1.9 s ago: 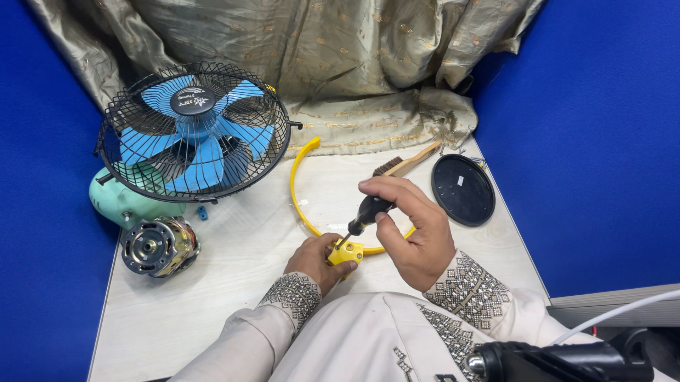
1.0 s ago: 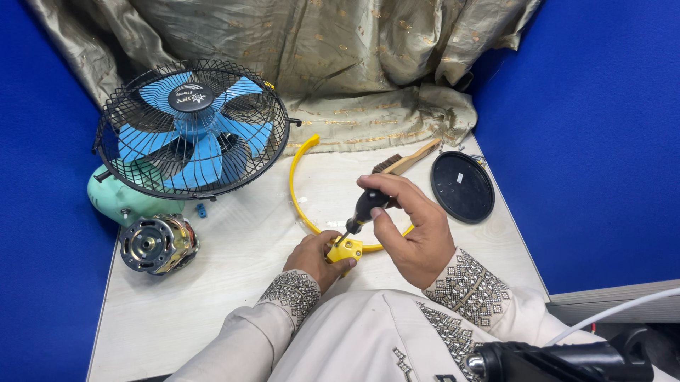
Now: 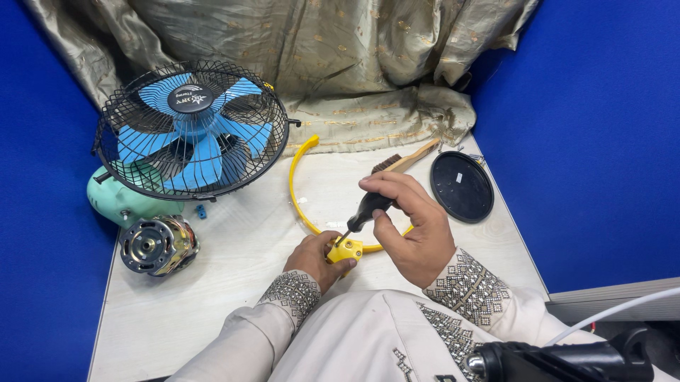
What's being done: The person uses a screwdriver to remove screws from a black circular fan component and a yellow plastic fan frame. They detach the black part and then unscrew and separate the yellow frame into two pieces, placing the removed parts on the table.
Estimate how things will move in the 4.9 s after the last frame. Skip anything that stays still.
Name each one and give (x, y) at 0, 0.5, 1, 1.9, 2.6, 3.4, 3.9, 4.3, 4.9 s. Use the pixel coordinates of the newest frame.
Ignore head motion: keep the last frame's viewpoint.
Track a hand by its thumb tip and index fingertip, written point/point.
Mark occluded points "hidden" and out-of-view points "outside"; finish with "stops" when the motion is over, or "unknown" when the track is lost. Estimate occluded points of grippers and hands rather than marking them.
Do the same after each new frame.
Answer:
black-handled screwdriver: (362, 214) (428, 195) (470, 233) (420, 232) (389, 217) stops
yellow curved fan frame: (317, 230) (316, 231) (317, 229) (365, 205) (339, 207) (348, 216) (355, 202) (366, 192) (356, 206)
yellow plastic clamp half: (345, 250) (345, 251) (344, 250) (353, 218) (340, 222) (357, 224) (354, 219) (364, 210) (374, 208)
yellow plastic clamp half: hidden hidden hidden (367, 222) (356, 219) (369, 219) (368, 216) (380, 209) hidden
left hand: (354, 264)/(338, 237) (362, 270)/(337, 230) (350, 273)/(337, 230) (366, 241)/(353, 199) (350, 239)/(351, 200) (334, 225)/(351, 219) (337, 217)/(349, 213) (351, 209)/(351, 204) (358, 208)/(375, 217)
right hand: (379, 217)/(364, 186) (451, 185)/(465, 156) (522, 243)/(524, 243) (455, 244)/(456, 243) (374, 243)/(384, 193) (361, 240)/(367, 197) (361, 233)/(368, 197) (379, 217)/(373, 190) (397, 213)/(369, 206)

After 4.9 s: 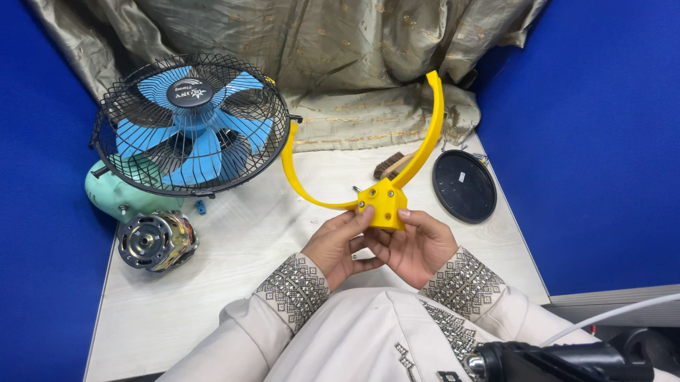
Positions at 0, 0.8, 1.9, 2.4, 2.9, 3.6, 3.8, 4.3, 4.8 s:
yellow curved fan frame: (361, 203) (349, 229) (348, 229) (348, 228) (350, 230) (351, 235) (348, 235) (345, 217) (358, 190)
yellow plastic clamp half: (379, 205) (362, 245) (357, 250) (359, 249) (361, 249) (360, 257) (357, 257) (353, 236) (355, 205)
small metal screw: (361, 204) (358, 232) hidden hidden hidden (355, 242) (354, 240) (358, 226) (367, 207)
left hand: (363, 205)/(380, 214) (363, 243)/(358, 239) (362, 251)/(355, 242) (367, 249)/(357, 241) (366, 250)/(349, 242) (361, 253)/(364, 247) (359, 252)/(361, 246) (363, 239)/(349, 227) (360, 219)/(340, 176)
right hand: (403, 211)/(373, 203) (375, 239)/(371, 226) (365, 242)/(367, 232) (360, 234)/(361, 228) (363, 240)/(364, 230) (367, 246)/(366, 234) (364, 246)/(362, 237) (369, 233)/(369, 225) (380, 205)/(363, 201)

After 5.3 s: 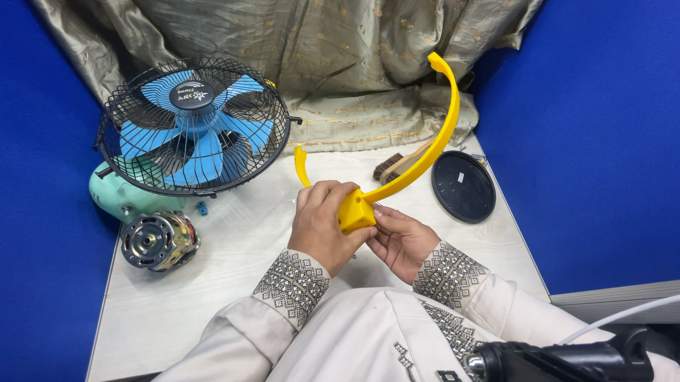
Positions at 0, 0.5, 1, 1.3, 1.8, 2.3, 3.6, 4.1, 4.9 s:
yellow curved fan frame: (369, 197) (374, 201) (347, 186) (312, 157) (339, 166) (386, 206) (384, 221) (376, 213) (382, 204)
yellow plastic clamp half: (363, 214) (363, 219) (346, 203) (323, 180) (341, 187) hidden (384, 227) (382, 232) (386, 223)
yellow plastic clamp half: (353, 211) (356, 213) (332, 203) (306, 183) (336, 183) (381, 220) (365, 226) (362, 229) (340, 216)
small metal screw: (369, 212) (371, 217) (374, 221) (375, 237) (344, 216) (302, 187) stops
small metal screw: hidden hidden hidden (376, 236) hidden hidden (338, 202) stops
left hand: (370, 234)/(355, 187) (371, 238)/(360, 190) (359, 220)/(333, 179) (332, 189)/(310, 157) (330, 185)/(338, 160) (369, 223)/(373, 201) (383, 239)/(375, 222) (371, 227)/(375, 221) (343, 203)/(355, 202)
right hand: (380, 212)/(366, 208) (381, 213)/(367, 211) (386, 222)/(383, 223) (384, 238)/(381, 236) (410, 216)/(380, 211) (400, 223)/(396, 209) (376, 247)/(381, 211) (376, 238)/(379, 208) (384, 228)/(388, 197)

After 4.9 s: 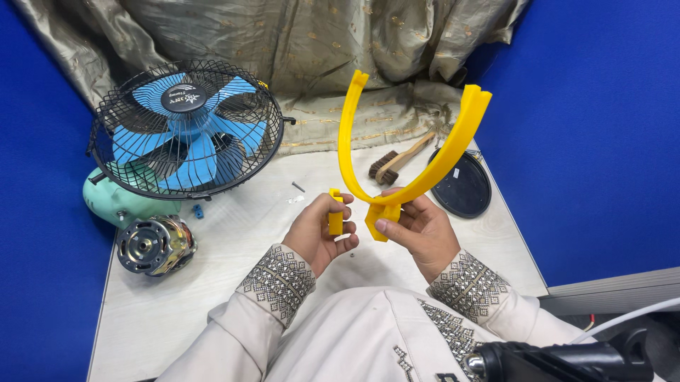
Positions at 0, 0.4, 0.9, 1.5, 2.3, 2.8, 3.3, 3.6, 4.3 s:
yellow curved fan frame: (378, 201) (367, 225) (336, 220) (342, 250) (348, 249) (334, 245) stops
yellow plastic clamp half: (382, 220) (370, 233) (376, 237) (451, 186) (448, 179) stops
yellow plastic clamp half: (336, 213) (331, 201) (328, 182) (339, 193) (377, 210) (479, 175) (467, 168) stops
left hand: (340, 201)/(352, 200) (330, 188)/(348, 190) (329, 186)/(336, 184) (346, 197)/(347, 206) (375, 224)/(354, 214) (356, 221)/(346, 215) (353, 220)/(345, 215) stops
right hand: (381, 225)/(384, 194) (364, 253)/(367, 213) (372, 261)/(369, 224) (442, 191)/(473, 175) (392, 202)/(383, 197) (499, 169)/(499, 174) (457, 197)/(467, 184) (450, 197)/(463, 173) (449, 193)/(464, 177)

